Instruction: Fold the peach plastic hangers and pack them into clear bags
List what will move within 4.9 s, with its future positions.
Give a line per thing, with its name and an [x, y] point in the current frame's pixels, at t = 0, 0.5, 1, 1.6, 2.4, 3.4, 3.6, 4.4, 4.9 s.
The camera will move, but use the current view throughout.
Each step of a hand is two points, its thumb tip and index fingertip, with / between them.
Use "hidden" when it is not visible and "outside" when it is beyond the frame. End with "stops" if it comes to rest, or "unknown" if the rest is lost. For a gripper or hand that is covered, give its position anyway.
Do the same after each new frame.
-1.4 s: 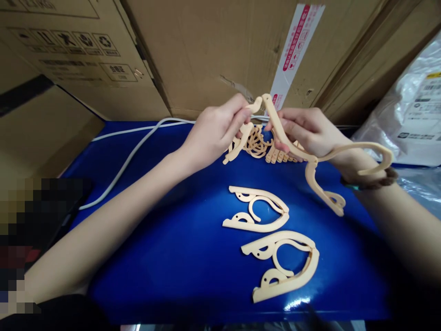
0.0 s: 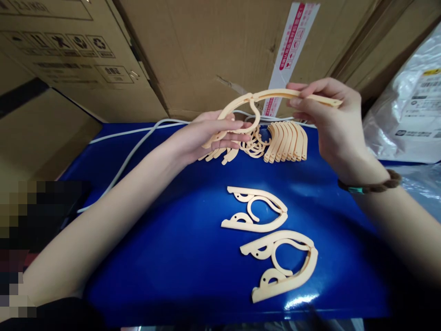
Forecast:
peach plastic folding hanger: [254, 103] [252, 129] [247, 127] [256, 128] [240, 125] [268, 128] stops
left hand: [245, 123]/[245, 123] [256, 139]/[261, 118] [242, 146]/[263, 126] [245, 158]/[263, 132] [244, 149]/[257, 129] [270, 141]/[279, 133] stops
right hand: [289, 104]/[302, 97] [267, 119]/[268, 117] [275, 124]/[268, 114] [274, 128]/[273, 139] [316, 109]/[306, 113] [292, 130]/[297, 130] [290, 132]/[298, 127] [292, 133]/[295, 131] unknown

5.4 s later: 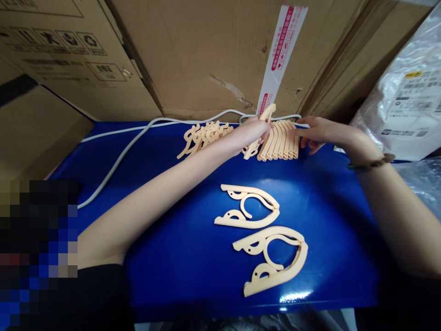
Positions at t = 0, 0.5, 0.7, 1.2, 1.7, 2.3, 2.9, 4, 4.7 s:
peach plastic folding hanger: [262, 127] [267, 124] [273, 104] [272, 112] [295, 131] [284, 95] [263, 122] hidden hidden
left hand: [266, 133]/[272, 127] [264, 94]/[253, 110] [254, 91]/[247, 106] [253, 104]/[245, 124] [248, 127]/[245, 135] [262, 104]/[264, 124] [263, 110]/[265, 129] [212, 121]/[207, 121] [236, 191]/[238, 173]
right hand: [284, 133]/[291, 126] [260, 124]/[263, 129] [270, 112]/[269, 113] [274, 118]/[270, 122] [291, 94]/[279, 96] [300, 88]/[311, 79] [272, 121]/[263, 119] [276, 137]/[274, 136] [276, 145]/[270, 144]

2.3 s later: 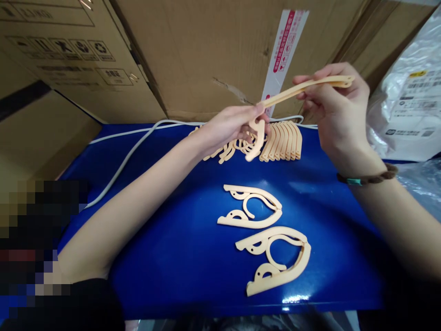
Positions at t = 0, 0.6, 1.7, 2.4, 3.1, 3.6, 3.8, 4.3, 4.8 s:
peach plastic folding hanger: [286, 97] [265, 124] hidden hidden hidden hidden hidden hidden hidden
peach plastic folding hanger: [255, 207] [255, 207] [255, 207] [255, 207] [255, 207] [254, 208] [254, 208] [260, 202] [261, 196]
left hand: [264, 105]/[266, 125] [265, 112]/[267, 130] [215, 123]/[210, 123] [239, 191]/[240, 174] [252, 177]/[252, 170] [237, 199]/[236, 191] [234, 198]/[233, 193] [239, 197]/[235, 191] [247, 185]/[244, 180]
right hand: [302, 90]/[312, 80] [274, 122]/[265, 120] [278, 137]/[276, 137] [278, 146]/[272, 145] [281, 145]/[274, 145] [280, 143]/[275, 143] stops

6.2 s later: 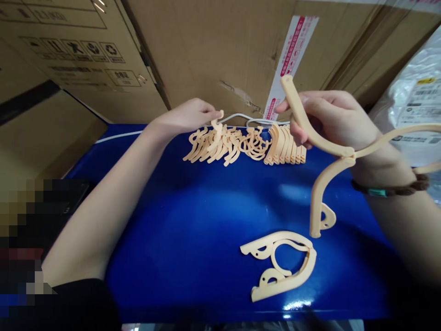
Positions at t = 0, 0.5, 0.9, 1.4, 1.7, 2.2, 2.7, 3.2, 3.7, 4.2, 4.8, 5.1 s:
peach plastic folding hanger: [345, 154] [306, 143] [247, 100] [251, 125] [251, 127] [272, 128] [273, 131] [272, 129] [264, 139] [296, 119] [286, 128] [286, 128]
left hand: [224, 113]/[209, 125] [233, 97]/[231, 120] [248, 119]/[257, 110] [260, 142]/[266, 141] [249, 147]/[252, 137] [276, 139]/[279, 130] [275, 143]/[280, 133] [276, 136]/[280, 131] [269, 101]/[262, 111] [271, 97]/[265, 117] [266, 106]/[263, 123] [270, 114]/[267, 131]
right hand: [291, 94]/[277, 112] [310, 94]/[304, 95] [297, 106]/[312, 101] [275, 123]/[272, 122] [288, 119]/[286, 131] [288, 130]/[286, 130] [284, 131]/[281, 131] [286, 130]/[280, 132] [259, 144]/[257, 147] [302, 95]/[287, 98] [284, 119]/[280, 116] [288, 125]/[278, 120]

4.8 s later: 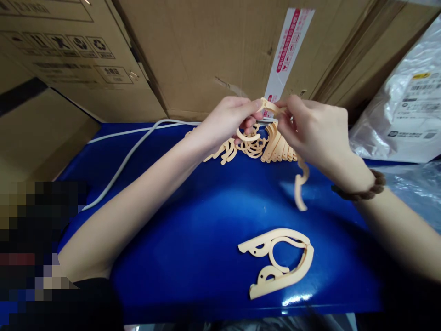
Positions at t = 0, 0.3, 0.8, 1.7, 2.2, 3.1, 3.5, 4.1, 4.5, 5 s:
peach plastic folding hanger: [283, 124] [282, 125] [306, 134] [276, 89] [263, 120] [318, 110] [288, 119] hidden hidden hidden
left hand: [261, 102]/[259, 120] [266, 110]/[263, 128] [258, 112]/[256, 126] [251, 101]/[257, 115] [261, 111]/[260, 131] [223, 104]/[225, 121] [216, 127]/[211, 129] [266, 159]/[269, 147] [267, 168]/[274, 154] [267, 169]/[279, 155]
right hand: [280, 116]/[277, 113] [284, 121]/[275, 117] [291, 109]/[281, 112] [314, 83]/[312, 79] [269, 123]/[270, 120] [305, 97]/[302, 99] [294, 118]/[291, 116] [295, 142]/[292, 140] [298, 137]/[292, 133] [297, 137]/[299, 138]

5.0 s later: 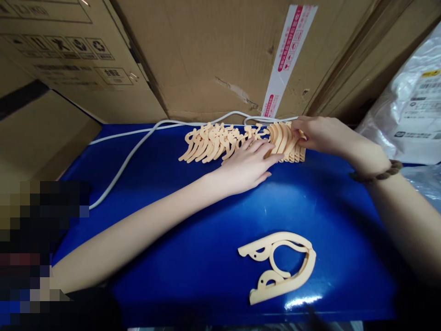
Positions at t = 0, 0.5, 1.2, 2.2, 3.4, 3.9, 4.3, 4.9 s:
peach plastic folding hanger: [283, 263] [283, 263] [283, 263] [283, 263] [287, 246] [274, 166] [293, 161] [330, 168]
left hand: [268, 171]/[280, 156] [296, 161]/[275, 159] [275, 136]/[270, 153] [274, 168]/[275, 148] [263, 210]/[257, 206] [258, 138]/[259, 143] [262, 108]/[251, 130] [246, 98]/[235, 118]
right hand: [299, 138]/[301, 139] [290, 141]/[288, 142] [280, 123]/[282, 117] [289, 132]/[288, 116] [272, 141]/[268, 134] [259, 144]/[257, 140] [273, 121]/[273, 117] [290, 97]/[283, 111]

